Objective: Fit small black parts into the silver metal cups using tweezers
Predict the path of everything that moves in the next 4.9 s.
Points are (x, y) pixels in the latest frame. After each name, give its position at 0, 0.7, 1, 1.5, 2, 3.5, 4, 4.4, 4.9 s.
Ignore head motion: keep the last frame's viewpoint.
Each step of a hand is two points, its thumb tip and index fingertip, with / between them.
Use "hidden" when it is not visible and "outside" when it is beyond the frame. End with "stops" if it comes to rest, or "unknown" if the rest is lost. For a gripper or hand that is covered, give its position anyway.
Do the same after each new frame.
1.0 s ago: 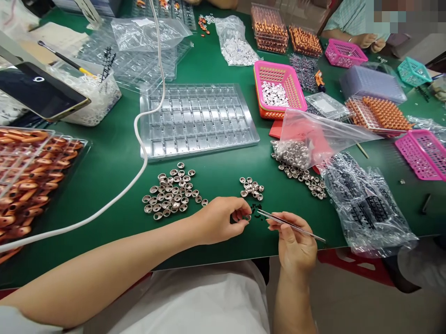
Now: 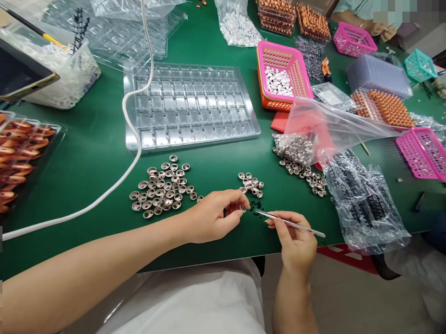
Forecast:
metal tweezers: (289, 223) (286, 222) (287, 224) (287, 224) (286, 223) (279, 235) stops
right hand: (276, 219)/(277, 215) (273, 217)/(273, 216) (273, 220)/(274, 218) (272, 220)/(273, 217) (273, 220)/(273, 216) (265, 228)/(266, 224) stops

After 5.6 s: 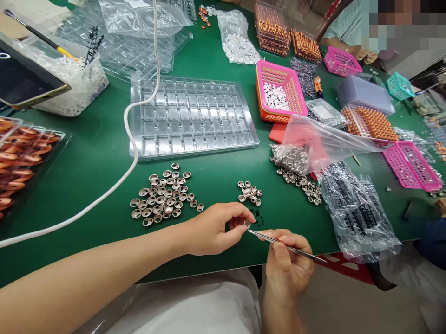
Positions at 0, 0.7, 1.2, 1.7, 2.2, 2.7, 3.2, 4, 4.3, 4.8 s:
metal tweezers: (286, 246) (277, 240) (298, 249) (290, 250) (287, 251) (283, 260) stops
left hand: (245, 228)/(253, 228) (253, 233)/(256, 230) (253, 227)/(257, 220) stops
right hand: (277, 241)/(283, 241) (269, 234)/(274, 235) (282, 241)/(288, 240) (270, 242)/(274, 239) (267, 243)/(271, 239) (263, 247)/(269, 241) stops

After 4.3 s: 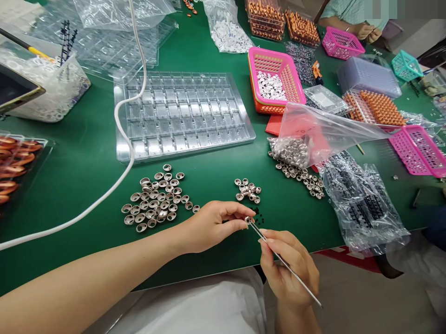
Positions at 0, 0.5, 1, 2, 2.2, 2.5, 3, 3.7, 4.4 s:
metal tweezers: (285, 263) (286, 262) (286, 262) (300, 274) (290, 276) (278, 279) (275, 273) (273, 277) (270, 278)
silver metal cup: (247, 220) (248, 220) (247, 220) (248, 221) (250, 227) (253, 237) (252, 244) stops
left hand: (249, 225)/(256, 219) (250, 225)/(255, 218) (249, 225)/(255, 219) (250, 226)/(256, 220) (252, 233)/(257, 226) (252, 241)/(259, 237) (253, 250)/(261, 245) (253, 248)/(263, 244) (251, 245)/(260, 244)
right hand: (264, 246)/(268, 244) (264, 246)/(268, 244) (265, 245)/(268, 244) (284, 257)/(279, 249) unknown

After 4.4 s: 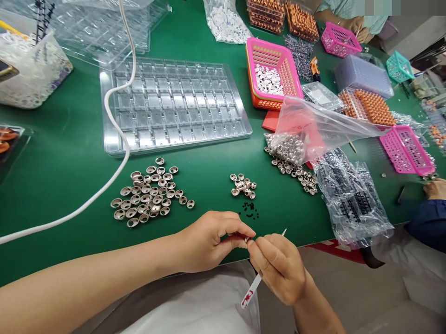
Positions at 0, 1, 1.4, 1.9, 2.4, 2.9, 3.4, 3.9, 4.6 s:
left hand: (246, 239)/(255, 238) (245, 242)/(252, 246) (245, 244)/(253, 248) (248, 242)/(254, 244) (253, 247)/(254, 240) (249, 247)/(254, 244) (248, 248)/(256, 249) (246, 248)/(255, 251) (252, 243)/(254, 238)
right hand: (262, 260)/(245, 247) (261, 262)/(244, 250) (256, 262)/(245, 252) (258, 256)/(246, 248) (260, 248)/(254, 245) (262, 257)/(252, 250) (267, 272)/(247, 257) (263, 268)/(244, 256) (259, 245)/(252, 243)

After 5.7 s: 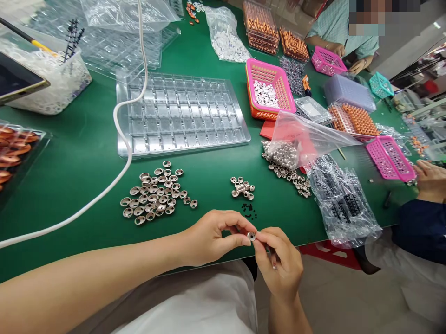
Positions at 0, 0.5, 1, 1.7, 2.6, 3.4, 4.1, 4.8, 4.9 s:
metal tweezers: (270, 257) (283, 236) (305, 246) (282, 245) (273, 257) (278, 249) (277, 248) (295, 239) (298, 239)
silver metal cup: (252, 237) (247, 224) (245, 224) (244, 228) (243, 228) (243, 226) (243, 227) (250, 237) (251, 238)
left hand: (252, 241)/(256, 237) (248, 231)/(249, 225) (245, 229)/(246, 226) (241, 230)/(246, 228) (240, 229)/(244, 229) (241, 229)/(245, 228) (241, 229)/(245, 228) (249, 241)/(253, 239) (249, 243)/(253, 240)
right hand: (258, 242)/(256, 237) (287, 237)/(293, 214) (301, 248)/(288, 230) (256, 237)/(259, 231) (251, 236)/(252, 233) (253, 236)/(256, 233) (252, 236)/(255, 232) (278, 230)/(278, 235) (283, 231)/(282, 236)

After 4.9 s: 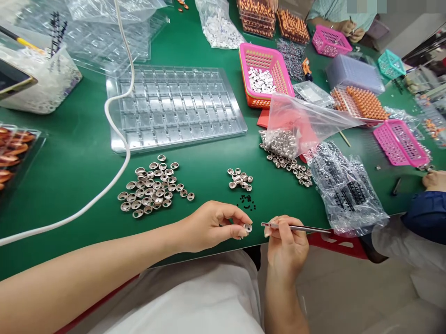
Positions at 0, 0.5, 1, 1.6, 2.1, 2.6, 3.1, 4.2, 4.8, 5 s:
metal tweezers: (297, 228) (289, 228) (281, 225) (294, 230) (289, 214) (284, 210) (280, 212) stops
right hand: (281, 221)/(280, 226) (278, 227)/(280, 212) (273, 248)/(280, 206) (286, 229)/(279, 217) (276, 211)/(276, 206) (268, 208)/(269, 201) (264, 207)/(262, 202) stops

